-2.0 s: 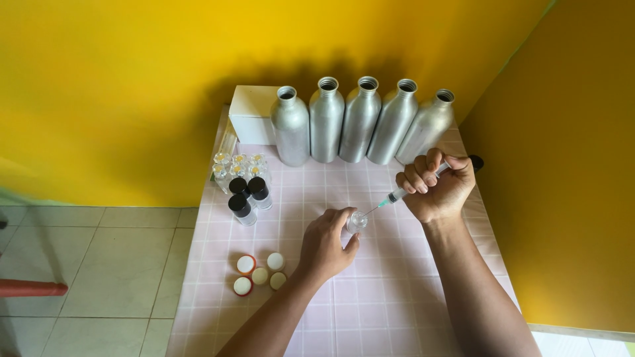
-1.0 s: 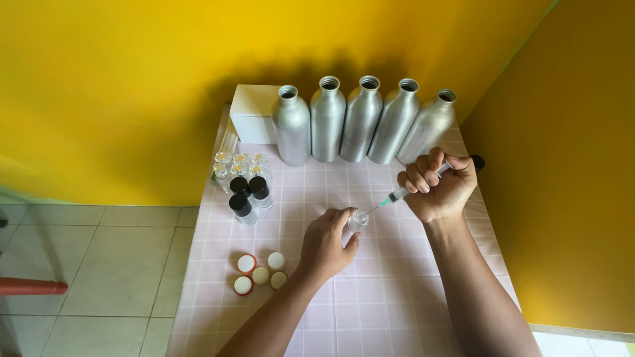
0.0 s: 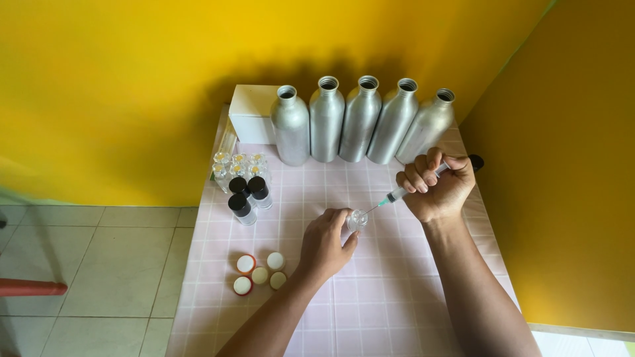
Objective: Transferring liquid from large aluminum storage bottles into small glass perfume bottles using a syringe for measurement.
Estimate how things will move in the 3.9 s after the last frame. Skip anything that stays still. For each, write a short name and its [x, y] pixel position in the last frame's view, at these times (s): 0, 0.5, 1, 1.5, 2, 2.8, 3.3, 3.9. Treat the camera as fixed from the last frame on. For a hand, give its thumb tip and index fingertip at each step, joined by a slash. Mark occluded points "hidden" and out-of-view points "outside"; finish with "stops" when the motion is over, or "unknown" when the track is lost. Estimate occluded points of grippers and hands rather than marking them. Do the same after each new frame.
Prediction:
clear plastic syringe with green needle hub: [414, 184] [413, 184] [414, 184] [443, 159] [454, 156] [338, 139] [391, 28] [410, 41]
left hand: [355, 235]/[351, 213] [354, 236]/[351, 212] [356, 235]/[352, 212] [357, 228]/[348, 204] [350, 222]/[340, 187] [310, 116]/[326, 119] [371, 2]/outside [415, 0]/[431, 20]
right hand: [456, 161]/[440, 170] [455, 161]/[439, 169] [456, 160]/[440, 169] [480, 157]/[475, 121] [464, 150]/[475, 135] [396, 162]/[395, 157] [361, 195]/[357, 182] [360, 196]/[356, 188]

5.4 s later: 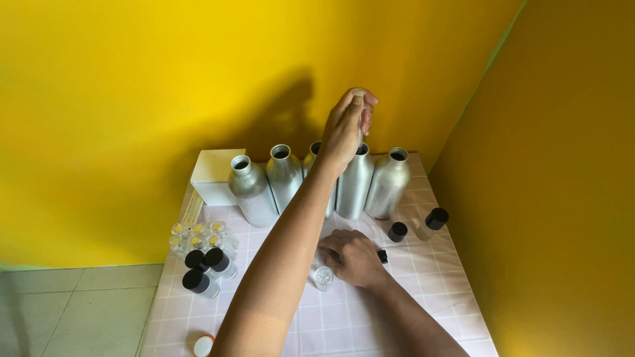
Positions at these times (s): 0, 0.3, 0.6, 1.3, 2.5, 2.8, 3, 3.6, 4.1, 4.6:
left hand: [359, 93]/[377, 104] [361, 93]/[379, 104] [363, 93]/[382, 104] [363, 90]/[381, 102] [363, 90]/[382, 96] stops

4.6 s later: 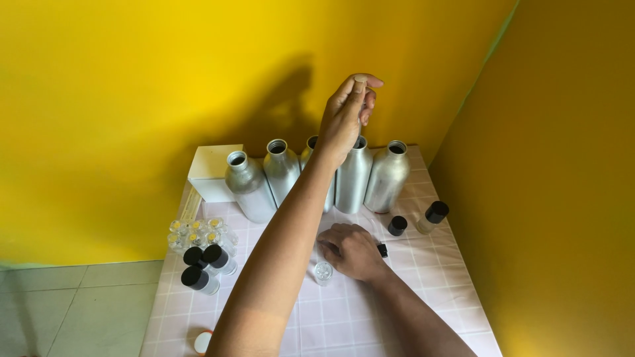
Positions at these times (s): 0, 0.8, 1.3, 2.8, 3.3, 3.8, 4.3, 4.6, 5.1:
clear plastic syringe with green needle hub: [360, 116] [359, 115] [359, 115] [358, 114] [358, 113] [346, 103] [226, 155] [218, 233] [249, 235]
left hand: [361, 83]/[381, 86] [360, 79]/[381, 82] [359, 79]/[380, 82] [358, 77]/[378, 78] [356, 76]/[377, 74] [336, 64]/[358, 46] [132, 121]/[199, 116] [151, 214]/[195, 203] [200, 214]/[233, 207]
right hand: [323, 248]/[320, 241] [324, 249]/[320, 241] [324, 248]/[320, 241] [324, 248]/[319, 240] [323, 249]/[320, 240] [326, 249]/[322, 242] [335, 250]/[328, 240] [343, 252]/[328, 242] [327, 292]/[318, 251]

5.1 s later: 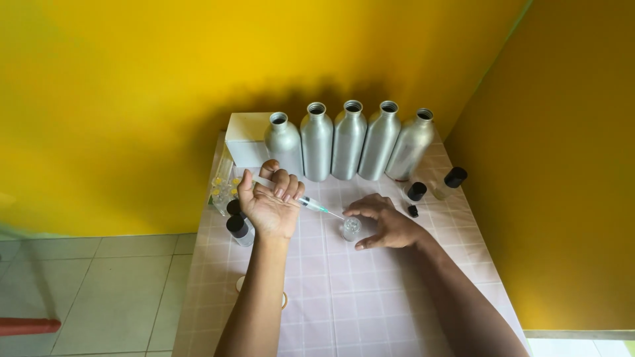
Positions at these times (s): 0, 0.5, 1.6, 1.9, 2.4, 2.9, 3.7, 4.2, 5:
clear plastic syringe with green needle hub: [288, 193] [297, 192] stops
left hand: [243, 171]/[274, 166] [256, 170]/[285, 166] [262, 172]/[290, 167] stops

